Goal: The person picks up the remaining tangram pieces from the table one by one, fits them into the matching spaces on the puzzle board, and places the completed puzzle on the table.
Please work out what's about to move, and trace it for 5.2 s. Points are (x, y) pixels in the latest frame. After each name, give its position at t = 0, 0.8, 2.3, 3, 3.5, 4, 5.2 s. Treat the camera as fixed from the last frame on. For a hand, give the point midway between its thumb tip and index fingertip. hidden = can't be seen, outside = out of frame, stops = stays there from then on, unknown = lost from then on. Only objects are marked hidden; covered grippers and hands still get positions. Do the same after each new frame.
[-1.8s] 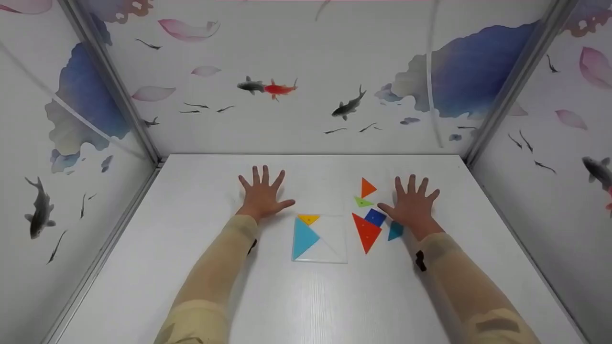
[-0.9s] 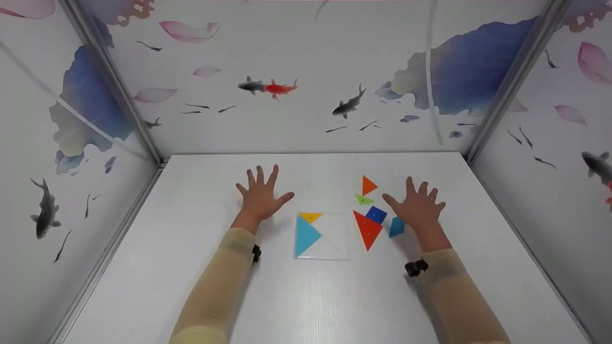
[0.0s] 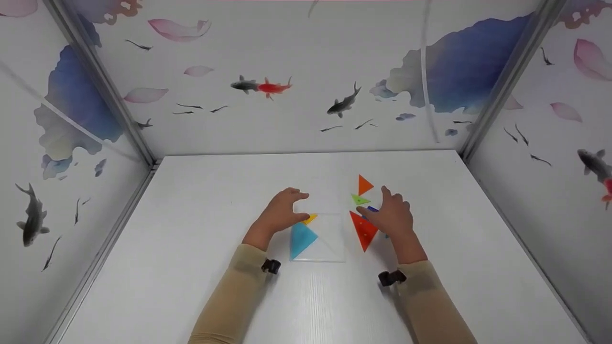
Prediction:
left hand: (313, 206) (310, 222) (312, 227) stops
right hand: (376, 199) (372, 215) (370, 221) (368, 225) (368, 226) stops

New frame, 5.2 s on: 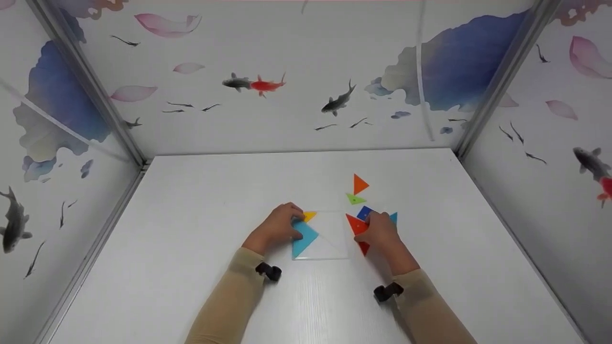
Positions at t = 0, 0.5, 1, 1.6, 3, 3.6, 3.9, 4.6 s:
large red triangle tangram piece: (359, 229) (359, 231) (358, 232) (360, 232) (362, 227) (364, 222) (361, 223) (342, 231)
right hand: (365, 230) (364, 233) (364, 233) (364, 234) (374, 218) (375, 213) (370, 212) (352, 218)

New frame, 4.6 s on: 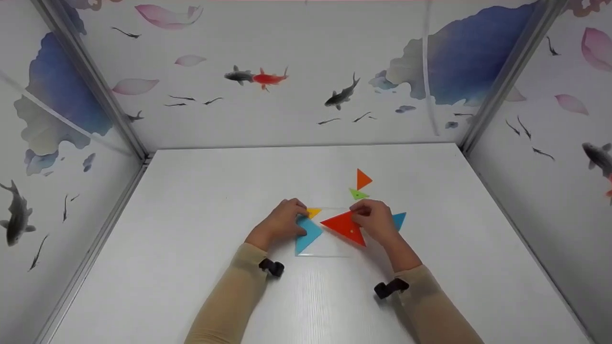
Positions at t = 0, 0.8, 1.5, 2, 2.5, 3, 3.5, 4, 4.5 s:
large red triangle tangram piece: (345, 226) (344, 222) (333, 234) (330, 240) (328, 242) stops
right hand: (355, 213) (353, 208) (339, 218) (334, 223) (333, 225) (331, 227) stops

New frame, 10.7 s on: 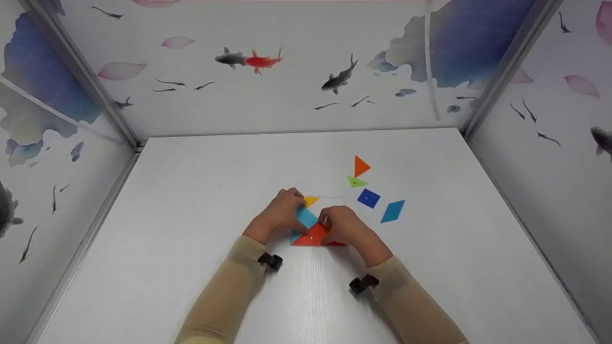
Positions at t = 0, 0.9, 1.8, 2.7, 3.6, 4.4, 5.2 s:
right hand: (324, 234) (327, 232) (336, 215) (364, 204) (384, 201) (388, 203) (389, 205)

